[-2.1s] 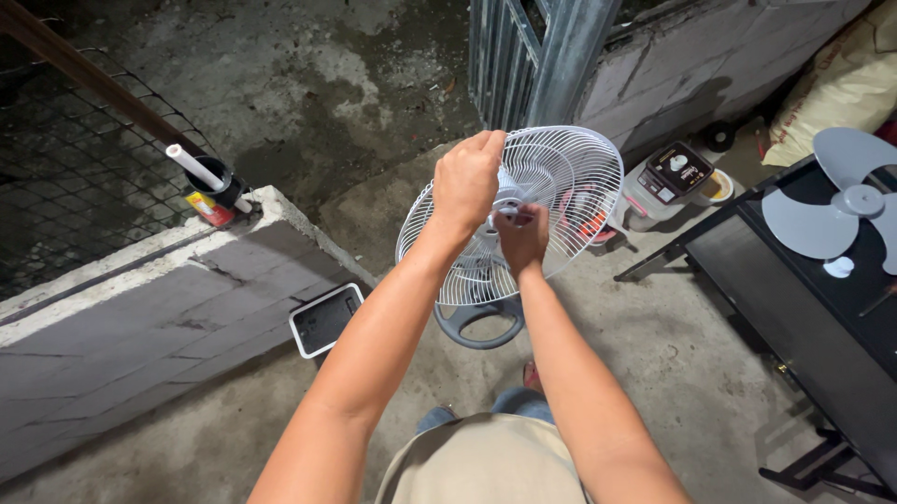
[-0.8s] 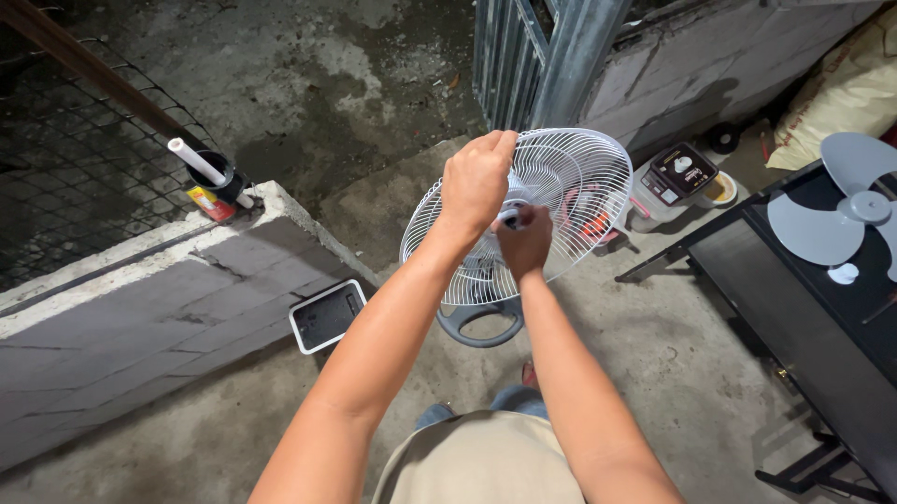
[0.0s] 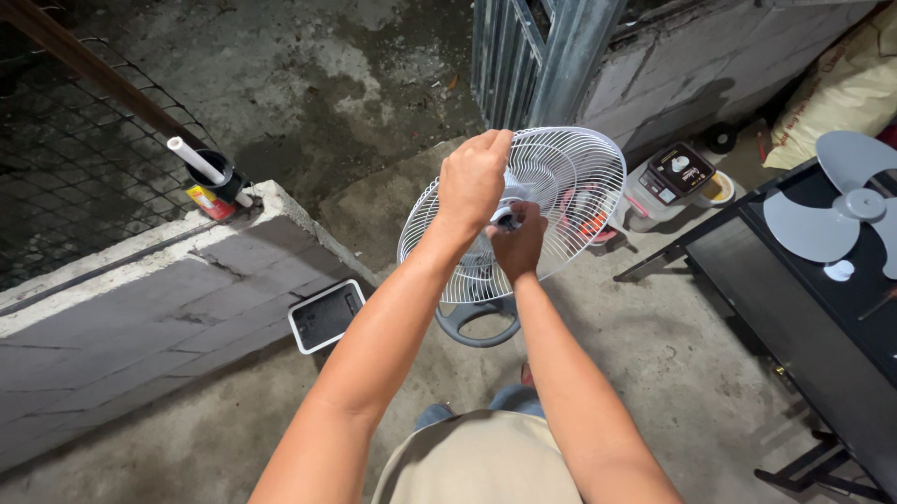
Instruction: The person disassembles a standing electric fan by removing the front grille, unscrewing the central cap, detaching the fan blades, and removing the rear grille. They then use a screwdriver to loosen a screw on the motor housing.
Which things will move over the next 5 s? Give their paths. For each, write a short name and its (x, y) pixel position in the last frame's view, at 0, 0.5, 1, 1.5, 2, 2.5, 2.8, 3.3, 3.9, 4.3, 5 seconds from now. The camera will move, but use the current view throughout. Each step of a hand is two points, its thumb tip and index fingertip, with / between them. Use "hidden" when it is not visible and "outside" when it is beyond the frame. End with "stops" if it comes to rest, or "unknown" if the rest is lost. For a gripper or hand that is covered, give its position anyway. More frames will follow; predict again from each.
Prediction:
white wire rear fan grille: (513, 213) (512, 215) (511, 215) (511, 215) (510, 217) (512, 221) (518, 228) (536, 243) (581, 279) (742, 317) outside
white plastic lock nut: (507, 217) (512, 216) (503, 221) (511, 214) (510, 216) (514, 231) (518, 233) (531, 239) (568, 273) (682, 308) outside
left hand: (501, 153)/(503, 146) (497, 153)/(502, 144) (498, 154)/(504, 146) (498, 154)/(502, 145) (498, 155)/(503, 144) (500, 158)/(505, 149) (506, 160)/(509, 153) (523, 171)/(528, 165) (575, 188)/(575, 186) (713, 222)/(728, 212) outside
right hand: (489, 224)/(517, 206) (493, 218)/(518, 212) (507, 206)/(501, 216) (499, 211)/(521, 211) (488, 224)/(524, 207) (493, 236)/(524, 223) (497, 239)/(528, 225) (509, 245)/(541, 230) (549, 279)/(576, 263) (661, 312)/(698, 302) outside

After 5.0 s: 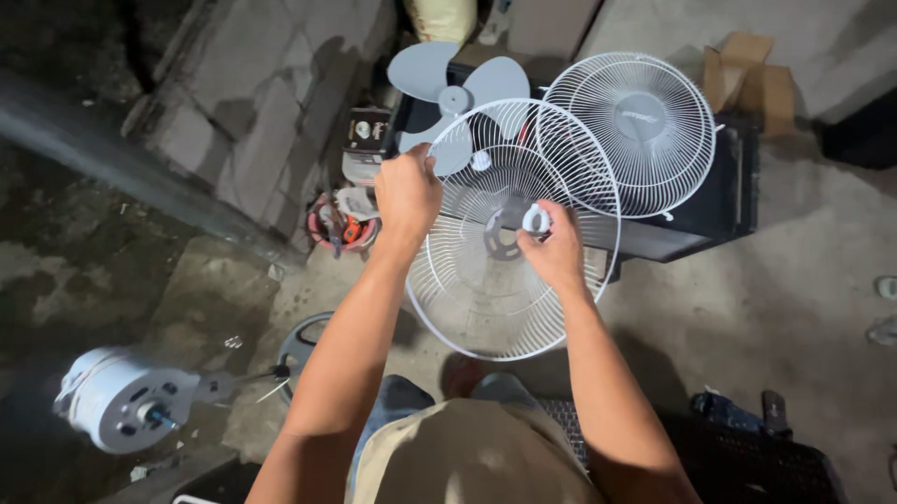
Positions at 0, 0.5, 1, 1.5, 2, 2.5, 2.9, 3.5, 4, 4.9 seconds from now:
white wire rear fan grille: (512, 231) (597, 160) (678, 74) (706, 64) (701, 81) (706, 88) (706, 88) (706, 88) (706, 88) hidden
white plastic lock nut: (535, 220) (642, 140) (722, 62) (755, 55) (751, 71) (736, 47) (627, 3) (533, 101) (487, 107) (452, 106)
left hand: (429, 162)/(430, 150) (506, 81)/(510, 76) (591, 7)/(593, 7) (643, 2)/(642, 1) (645, 27)/(641, 23) (642, 36)/(610, 24) (552, 73)/(544, 79) (476, 134)/(471, 149) (409, 164)/(404, 177) (287, 278)/(293, 286)
right hand: (521, 233)/(541, 204) (617, 160)/(645, 131) (695, 88)/(725, 63) (729, 79)/(751, 61) (727, 95)/(745, 77) (709, 75)/(732, 50) (600, 50)/(607, 14) (521, 131)/(530, 107) (477, 127)/(484, 103) (308, 218)/(299, 209)

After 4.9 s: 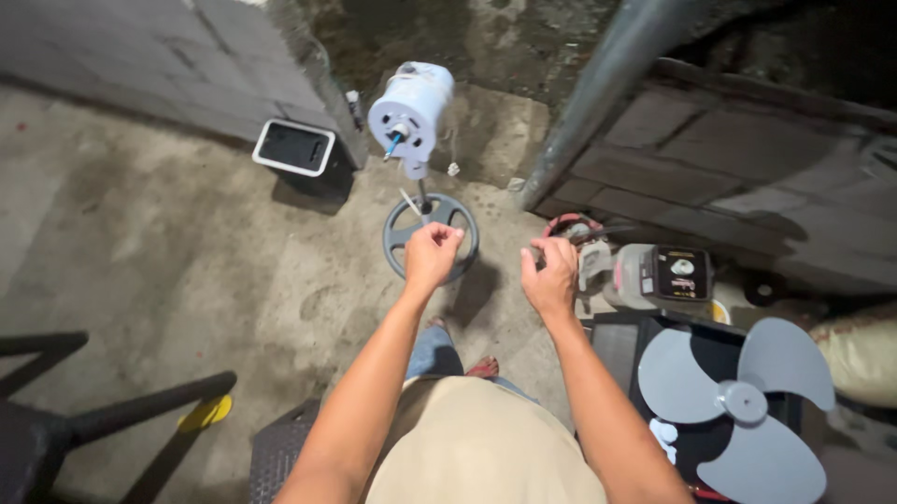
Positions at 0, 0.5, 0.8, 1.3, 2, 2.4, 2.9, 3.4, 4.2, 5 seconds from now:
white power cord: (437, 98) (437, 98) (437, 98) (438, 95) (437, 81) (427, 49) (437, 57) (440, 68) (404, 58) (295, 157)
left hand: (459, 233)/(453, 237) (360, 134)/(361, 141) (347, 80)/(349, 77) (375, 74)/(383, 46) (385, 46)/(387, 48) (388, 16)/(385, 19) (397, 16)/(397, 11) (387, 8)/(386, 6) (346, 41)/(348, 51) (307, 151)/(321, 152)
right hand: (525, 253)/(534, 244) (458, 154)/(462, 137) (456, 119)/(464, 91) (445, 113)/(447, 94) (444, 85)/(448, 83) (434, 46)/(440, 50) (444, 49)/(440, 47) (451, 66)/(450, 64) (448, 25)/(447, 22) (307, 160)/(312, 154)

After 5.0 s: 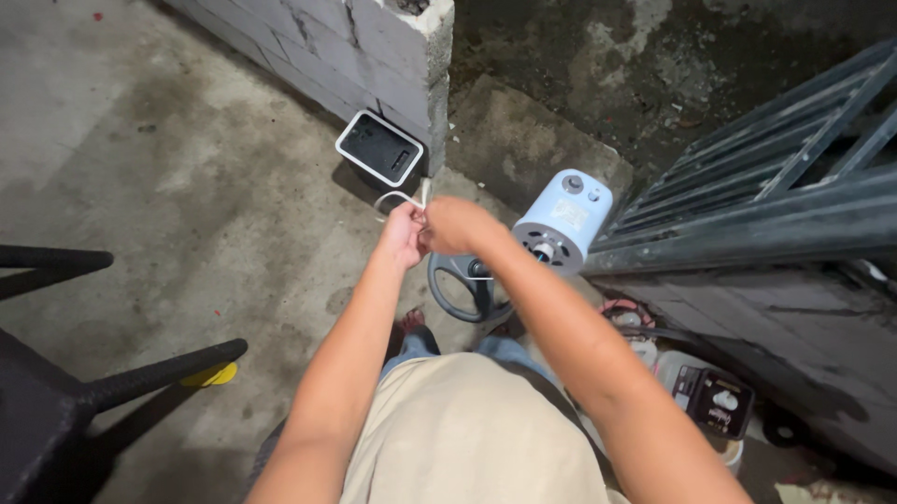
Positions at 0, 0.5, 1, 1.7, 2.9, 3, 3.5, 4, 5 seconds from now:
white power cord: (404, 203) (424, 240) (442, 290) (474, 319) (464, 316) stops
red-handled screwdriver: hidden hidden outside outside outside outside outside outside (602, 476)
left hand: (418, 201)/(433, 207) (436, 247)/(437, 252) (471, 307)/(469, 316) (487, 339)/(488, 341) (579, 463)/(584, 464) (592, 487)/(597, 488) outside outside (561, 501)/(572, 478)
right hand: (432, 241)/(436, 231) (419, 283)/(421, 274) (464, 332)/(470, 324) (483, 363)/(487, 354) outside outside outside outside (628, 498)/(636, 496)

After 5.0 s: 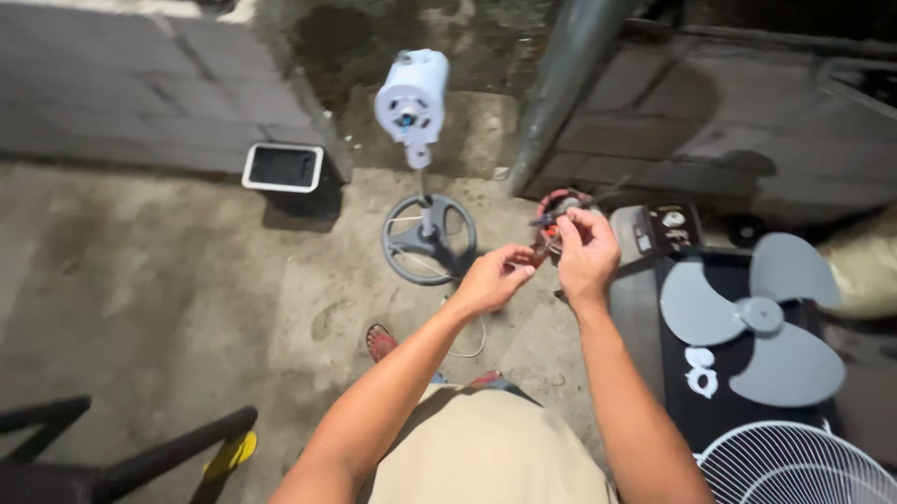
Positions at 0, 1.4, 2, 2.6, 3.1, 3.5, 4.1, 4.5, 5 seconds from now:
red-handled screwdriver: (549, 238) (385, 172) (400, 163) (382, 154) (385, 155) (382, 154) (382, 152) (373, 145) (384, 153)
left hand: (529, 271)/(531, 255) (372, 167)/(382, 169) (348, 113)/(355, 102) (355, 92)/(354, 75) (359, 91)/(356, 75) (361, 91)/(367, 69) stops
right hand: (563, 221)/(568, 217) (368, 183)/(370, 185) (379, 159)/(387, 163) (360, 151)/(371, 155) (362, 149)/(373, 155) (360, 148)/(370, 154) (359, 145)/(369, 150) (347, 136)/(359, 138) (364, 146)/(371, 145)

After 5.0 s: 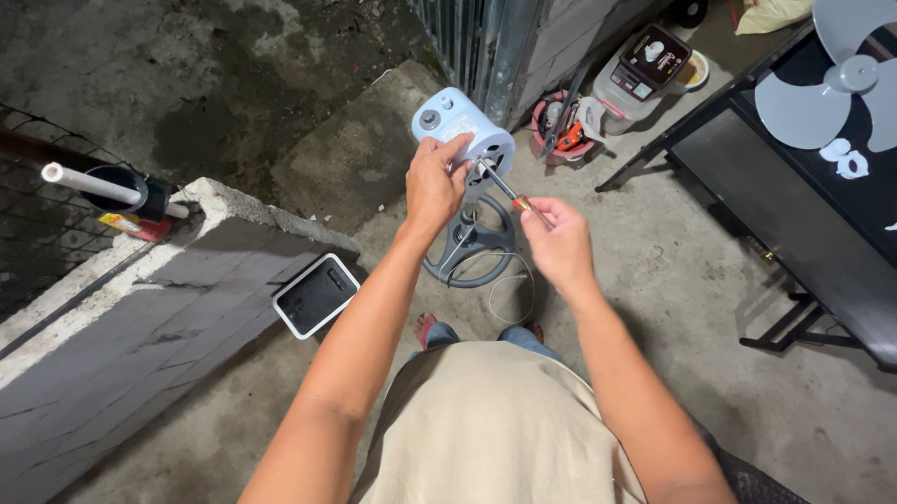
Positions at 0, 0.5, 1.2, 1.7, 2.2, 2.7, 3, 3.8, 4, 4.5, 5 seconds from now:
right hand: (528, 210)/(523, 203) (521, 208)/(506, 212) (540, 204)/(528, 205) (537, 197)/(537, 194) (523, 215)/(531, 201) (530, 212)/(539, 202) stops

